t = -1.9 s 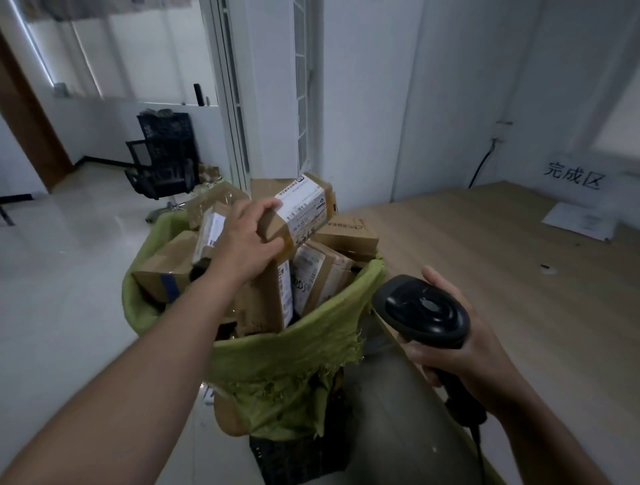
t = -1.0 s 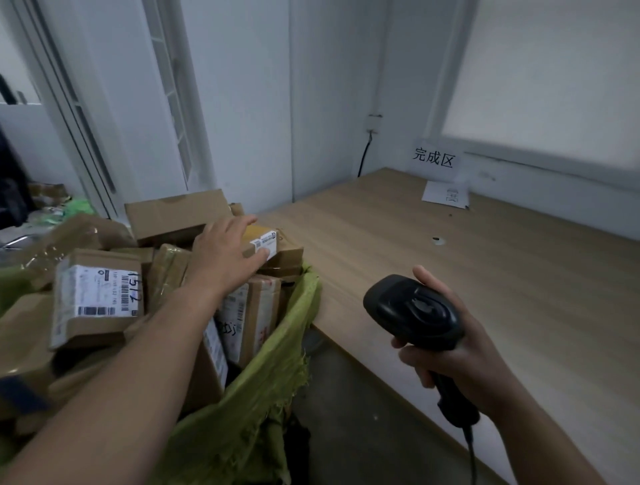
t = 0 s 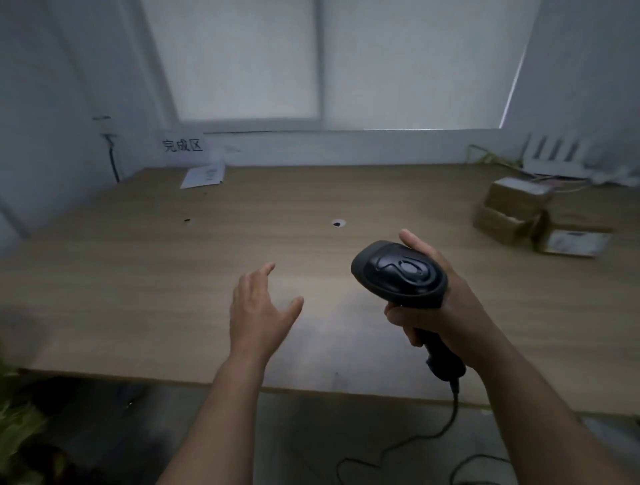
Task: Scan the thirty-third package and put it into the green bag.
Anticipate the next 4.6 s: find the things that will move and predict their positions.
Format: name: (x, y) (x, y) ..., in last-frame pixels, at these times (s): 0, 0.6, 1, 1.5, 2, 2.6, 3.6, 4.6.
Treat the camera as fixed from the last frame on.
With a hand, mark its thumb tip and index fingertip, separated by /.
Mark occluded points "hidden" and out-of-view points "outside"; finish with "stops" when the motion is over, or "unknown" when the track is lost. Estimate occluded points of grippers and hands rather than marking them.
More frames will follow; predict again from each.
black barcode scanner: (403, 281) outside outside outside outside outside outside outside
cardboard box with red mark and yellow-cornered label: (573, 236) (573, 236) (573, 236) (573, 236) (582, 231) (584, 239) (514, 233) (493, 194)
left hand: (299, 294)/(270, 261) (489, 276)/(468, 236) (569, 247)/(548, 211) (613, 224)/(596, 199) (594, 230)/(573, 211) (599, 236)/(584, 214) (532, 249)/(493, 215) (519, 214)/(472, 178)
right hand: (389, 324)/(398, 236) (632, 311)/outside outside outside outside outside outside outside

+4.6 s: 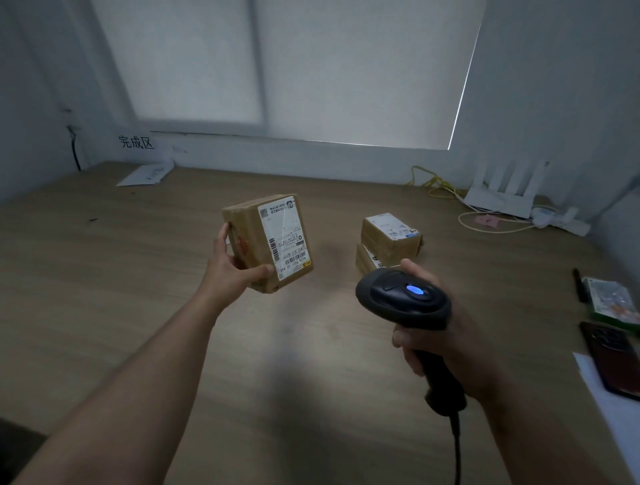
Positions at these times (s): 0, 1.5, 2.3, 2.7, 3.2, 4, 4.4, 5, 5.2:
black barcode scanner: (407, 304) outside outside outside outside outside outside outside outside
cardboard box with red mark and yellow-cornered label: (269, 242) outside outside outside outside outside outside outside outside
left hand: (271, 271)/(230, 222) outside unknown
right hand: (393, 349)/(394, 262) outside outside outside outside outside outside outside outside

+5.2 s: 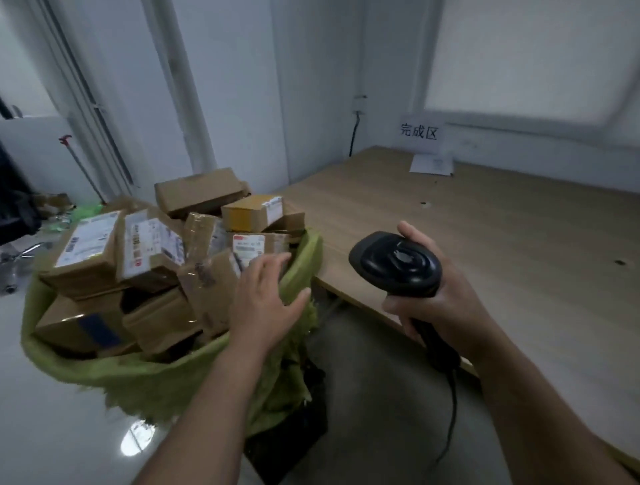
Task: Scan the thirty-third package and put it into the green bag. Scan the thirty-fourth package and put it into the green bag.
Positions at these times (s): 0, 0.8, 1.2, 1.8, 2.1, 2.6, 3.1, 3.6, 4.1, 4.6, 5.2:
black barcode scanner: (399, 271) outside outside outside outside outside outside outside outside outside outside
left hand: (307, 284)/(285, 250) outside outside outside outside outside outside outside outside outside outside
right hand: (387, 315)/(396, 222) outside outside outside outside outside outside outside outside outside outside

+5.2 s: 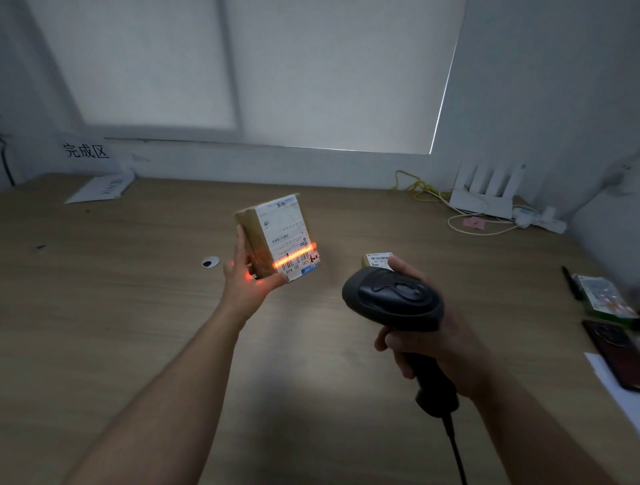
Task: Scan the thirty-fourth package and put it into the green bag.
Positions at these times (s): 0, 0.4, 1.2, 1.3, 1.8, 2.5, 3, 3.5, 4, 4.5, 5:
black barcode scanner: (398, 306) (402, 308) (430, 313) (438, 314) (427, 335) outside outside hidden hidden hidden outside
cardboard box with blue-cornered label: (278, 239) (279, 239) (285, 244) (285, 245) (266, 271) (33, 361) outside outside outside outside hidden
left hand: (293, 280)/(240, 221) (288, 281)/(245, 222) (306, 284)/(256, 225) (306, 286)/(255, 227) (286, 316)/(230, 266) (50, 432)/outside outside unknown
right hand: (388, 352)/(383, 263) (392, 352)/(387, 266) (421, 354)/(412, 270) (434, 363)/(414, 270) (431, 390)/(401, 285) outside/(175, 402) outside unknown

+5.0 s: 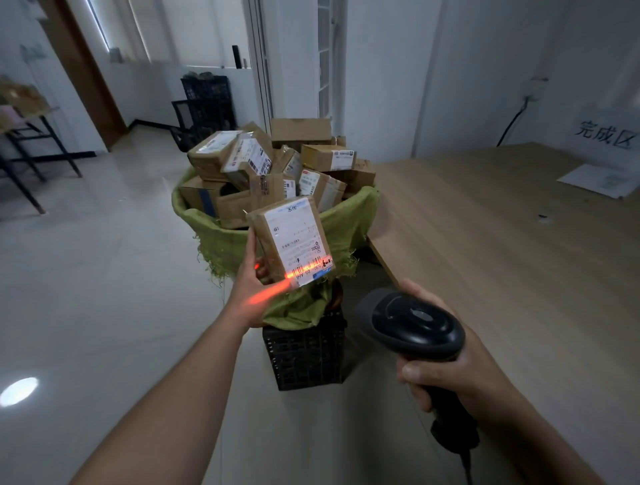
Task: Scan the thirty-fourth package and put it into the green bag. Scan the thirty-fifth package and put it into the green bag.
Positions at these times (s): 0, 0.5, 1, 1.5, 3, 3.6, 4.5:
black barcode scanner: (415, 332) (366, 258) (327, 182) (324, 167) hidden hidden hidden
cardboard box with blue-cornered label: (291, 243) (277, 203) (237, 123) (269, 135) hidden hidden hidden
left hand: (301, 284)/(251, 222) (284, 237)/(242, 185) (247, 152)/(211, 117) (267, 140)/(258, 127) outside unknown
right hand: (398, 379)/(395, 280) (347, 294)/(358, 223) (307, 212)/(327, 155) (297, 184)/(339, 153) unknown

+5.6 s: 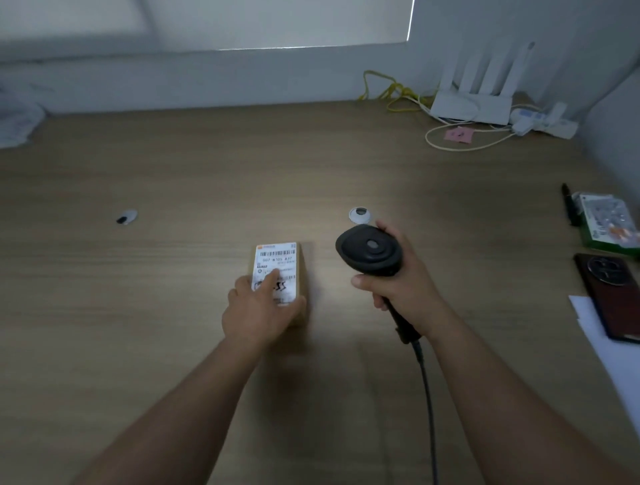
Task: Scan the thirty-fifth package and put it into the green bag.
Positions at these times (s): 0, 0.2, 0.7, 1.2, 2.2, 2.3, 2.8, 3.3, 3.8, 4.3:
black barcode scanner: (372, 256) (322, 302) (262, 352) (199, 363) outside outside outside outside outside hidden
small cardboard box with handwritten 0555 label: (278, 279) (250, 325) (233, 355) (174, 359) (48, 330) (42, 337) (28, 360) outside outside hidden
left hand: (302, 293)/(274, 267) (262, 343)/(245, 313) (222, 375)/(201, 336) (149, 421)/(105, 327) (43, 408)/outside (41, 417)/outside (28, 447)/outside outside unknown
right hand: (353, 282)/(373, 222) (305, 332)/(323, 264) (238, 383)/(273, 308) (173, 411)/(206, 309) outside/(35, 426) outside/(50, 430) outside/(104, 425) outside outside unknown

